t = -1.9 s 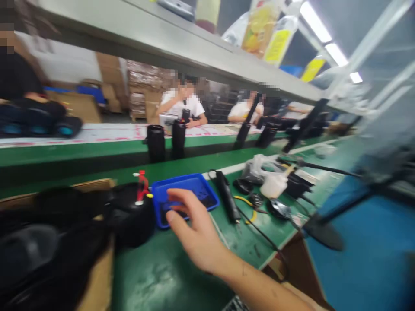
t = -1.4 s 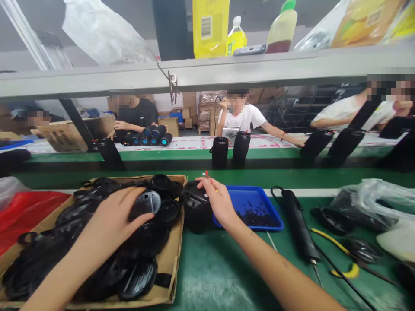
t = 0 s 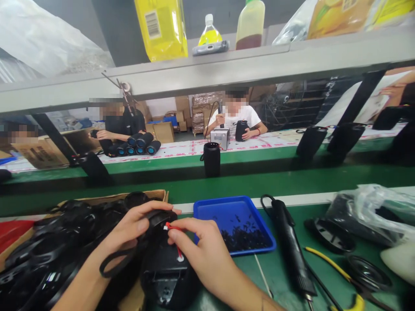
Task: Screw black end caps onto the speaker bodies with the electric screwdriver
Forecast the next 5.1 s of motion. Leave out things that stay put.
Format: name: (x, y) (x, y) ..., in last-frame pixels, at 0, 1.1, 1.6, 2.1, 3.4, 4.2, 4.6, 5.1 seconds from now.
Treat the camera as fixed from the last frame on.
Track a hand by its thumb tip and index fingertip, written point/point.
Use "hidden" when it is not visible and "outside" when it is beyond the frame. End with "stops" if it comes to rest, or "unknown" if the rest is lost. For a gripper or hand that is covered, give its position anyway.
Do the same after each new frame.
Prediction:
black speaker body with red wires: (169, 272) (168, 282) (165, 284) (167, 290) (172, 293) (180, 286) (179, 280) (177, 276)
black end cap with strap: (154, 225) (159, 231) (155, 236) (157, 242) (152, 247) (164, 268) (171, 269) (174, 269)
left hand: (154, 216)/(169, 207) (176, 218)/(179, 208) (171, 217)/(175, 206) (172, 251)/(182, 218) (158, 267)/(176, 225) (168, 278)/(190, 237) (170, 291)/(197, 237) (182, 290)/(175, 212)
right hand: (169, 231)/(163, 237) (177, 227)/(174, 240) (173, 233)/(175, 249) (174, 251)/(170, 250) (173, 253)/(171, 262) outside/(178, 229) outside/(174, 237) (196, 268)/(184, 247)

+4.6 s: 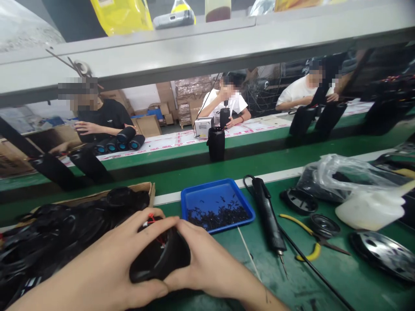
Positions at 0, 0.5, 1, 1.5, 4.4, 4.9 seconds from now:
black speaker body with red wires: (165, 259) (150, 260) (133, 263) (139, 269) (194, 257) (203, 248)
black end cap with strap: (154, 251) (147, 252) (134, 256) (141, 261) (194, 253) (203, 245)
left hand: (157, 270)/(179, 218) (168, 267)/(154, 198) (179, 252)/(141, 196) (170, 266)/(175, 213) unknown
right hand: (158, 298)/(157, 222) (175, 243)/(162, 227) (160, 242)/(169, 248) (161, 233)/(163, 242) (217, 287)/(200, 229) (259, 207)/(268, 198)

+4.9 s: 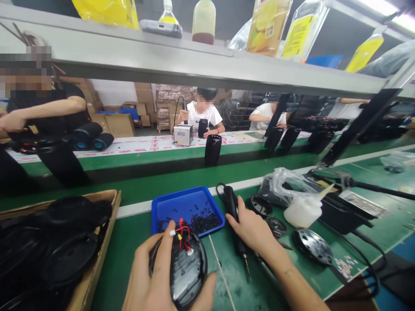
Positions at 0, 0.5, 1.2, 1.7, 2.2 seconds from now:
black speaker body with red wires: (173, 261) (183, 251) stops
black end cap with strap: (173, 257) (183, 248) stops
black electric screwdriver: (235, 218) (270, 209) (336, 174) (311, 125) (224, 141)
right hand: (228, 213)/(236, 203) (270, 191)/(260, 193) (336, 167)/(361, 159) (285, 136)/(349, 117) (205, 149)/(229, 138)

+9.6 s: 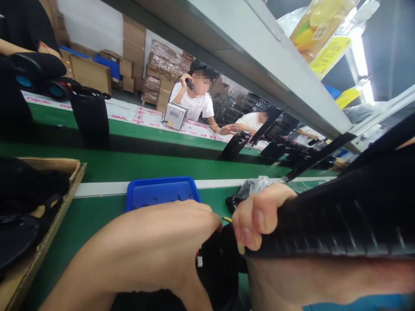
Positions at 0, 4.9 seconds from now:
black speaker body with red wires: (217, 275) (222, 228)
black end cap with strap: (217, 266) (222, 225)
left hand: (238, 241)/(224, 246) (240, 186)/(235, 162)

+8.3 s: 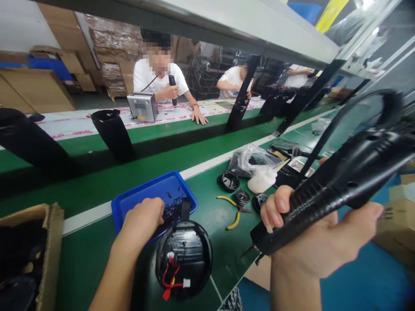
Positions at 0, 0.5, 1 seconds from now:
left hand: (163, 217)/(157, 221) (190, 212)/(187, 221) (206, 247)/(206, 258)

